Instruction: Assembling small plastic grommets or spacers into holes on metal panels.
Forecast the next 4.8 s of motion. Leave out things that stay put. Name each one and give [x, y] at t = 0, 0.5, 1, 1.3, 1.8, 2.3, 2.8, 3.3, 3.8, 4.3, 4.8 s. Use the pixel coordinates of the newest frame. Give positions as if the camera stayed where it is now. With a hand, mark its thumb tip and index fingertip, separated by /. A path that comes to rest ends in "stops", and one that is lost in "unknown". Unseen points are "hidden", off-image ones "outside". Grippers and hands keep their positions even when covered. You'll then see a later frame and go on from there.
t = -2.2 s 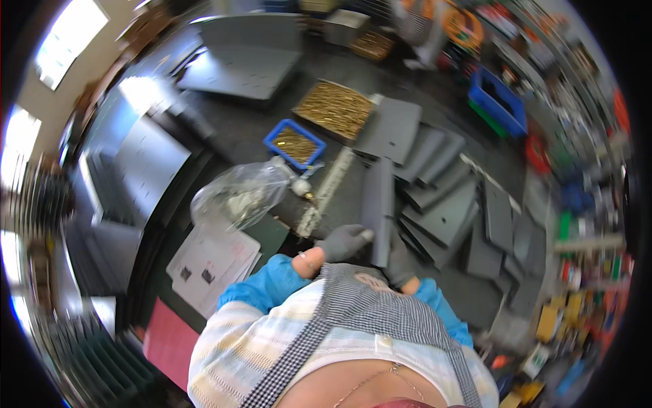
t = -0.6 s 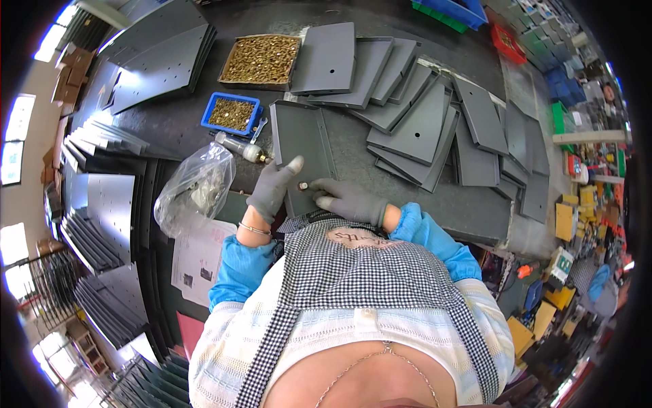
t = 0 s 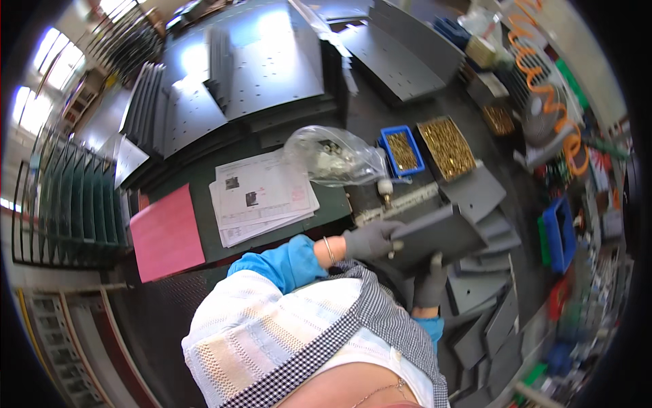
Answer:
small gray metal panel with white grommet: [436, 239] [403, 219] [363, 242] [340, 242] [242, 233] [159, 219] [140, 201] [90, 171] [97, 137] [104, 144] [102, 162]
left hand: [400, 247]/[408, 234] [372, 226]/[377, 217] [329, 250]/[335, 240] [305, 250]/[309, 237] [216, 246]/[219, 236] [147, 234]/[149, 229] [132, 219]/[133, 212] [84, 191]/[89, 185] [88, 150]/[91, 147] [98, 155]/[101, 152] [97, 180]/[101, 175]
right hand: [440, 255]/[436, 241] [430, 233]/[424, 219] [386, 247]/[381, 236] [369, 241]/[362, 228] [267, 223]/[270, 212] [181, 225]/[183, 216] [198, 236]/[202, 229] [207, 231]/[211, 226] stops

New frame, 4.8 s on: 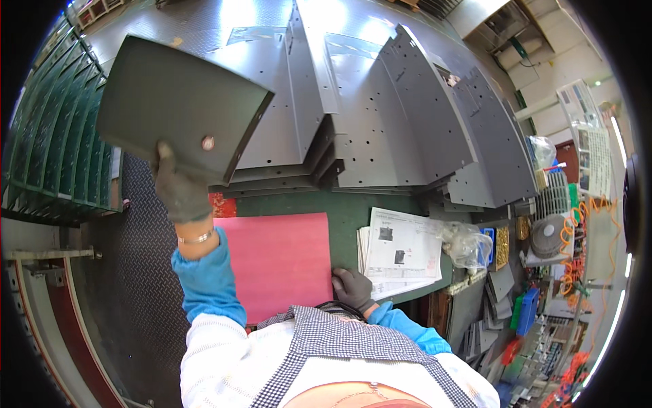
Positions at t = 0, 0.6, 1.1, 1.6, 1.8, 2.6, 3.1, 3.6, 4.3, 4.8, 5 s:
small gray metal panel with white grommet: [183, 110] [247, 230] [297, 233] [343, 258] [367, 267] [407, 276] [395, 269] [390, 269] [348, 256] [377, 109] [404, 67]
left hand: [163, 147]/[167, 133] [246, 253]/[238, 232] [272, 251]/[279, 236] [310, 265]/[306, 243] [347, 284]/[336, 258] [393, 299]/[394, 284] [378, 288]/[381, 274] [367, 287]/[370, 274] [324, 276]/[322, 263] [372, 150]/[357, 124] [391, 70]/[378, 51]
right hand: [334, 279]/[336, 271] [329, 278]/[331, 268] [343, 274]/[334, 267] [368, 299]/[360, 285] [386, 300]/[376, 286] [419, 294]/[402, 282] [412, 288]/[395, 277] [416, 286]/[408, 273] [466, 217]/[465, 201] [443, 158]/[450, 140] [444, 160]/[450, 144]

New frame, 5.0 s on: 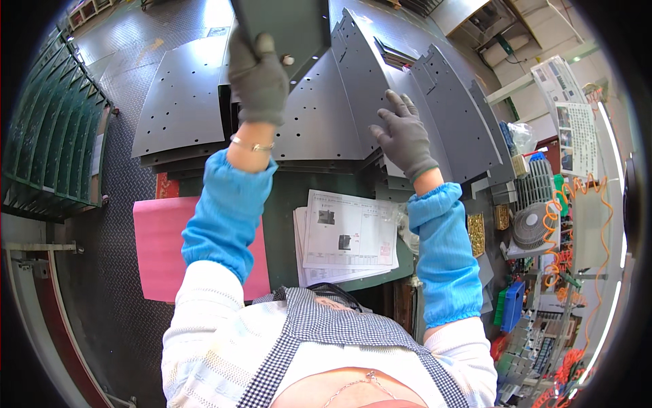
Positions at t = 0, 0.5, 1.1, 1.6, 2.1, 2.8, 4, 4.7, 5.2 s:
small gray metal panel with white grommet: [285, 31] [309, 34] [316, 49] [362, 56] [385, 95] [343, 34] [371, 32] [490, 143] [494, 172]
left hand: [269, 36]/[258, 23] [300, 46]/[291, 38] [295, 60]/[293, 56] [320, 80]/[317, 72] [354, 94]/[355, 78] [308, 227]/[309, 220] [304, 226]/[306, 218] stops
right hand: [375, 129]/[383, 112] [374, 130]/[381, 113] [374, 128]/[381, 112] [428, 81]/[452, 46] [421, 94]/[412, 61] [389, 12]/[389, 10] [431, 30]/[433, 29] [526, 192]/[526, 182] [533, 222]/[525, 211]

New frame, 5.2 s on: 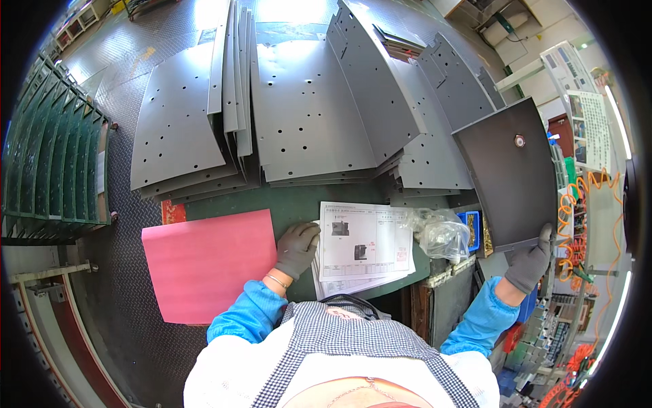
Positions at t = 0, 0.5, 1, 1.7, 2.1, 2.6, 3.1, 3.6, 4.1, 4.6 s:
small gray metal panel with white grommet: [511, 175] [502, 218] [471, 245] [429, 258] [429, 260] [431, 264] [422, 266] [412, 285] [377, 277] [295, 239]
right hand: [550, 229]/[542, 216] [545, 268]/[543, 255] [524, 277]/[531, 263] [477, 262]/[481, 250] [474, 260]/[473, 251] [471, 262]/[472, 253] [467, 266]/[469, 257] [446, 281]/[448, 273] [412, 280]/[420, 258] [403, 288]/[411, 269]

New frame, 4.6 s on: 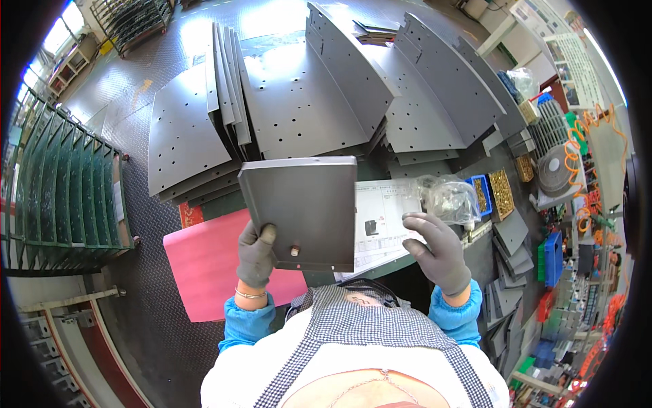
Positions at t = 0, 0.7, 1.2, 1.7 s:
small gray metal panel with white grommet: [302, 214] [270, 236] [252, 239] [246, 240]
left hand: [274, 228]/[277, 215] [247, 245]/[252, 237] [233, 240]/[234, 237] [227, 239]/[229, 237]
right hand: [409, 243]/[411, 222] [402, 271]/[403, 258] [392, 279]/[393, 269] [390, 283]/[390, 272]

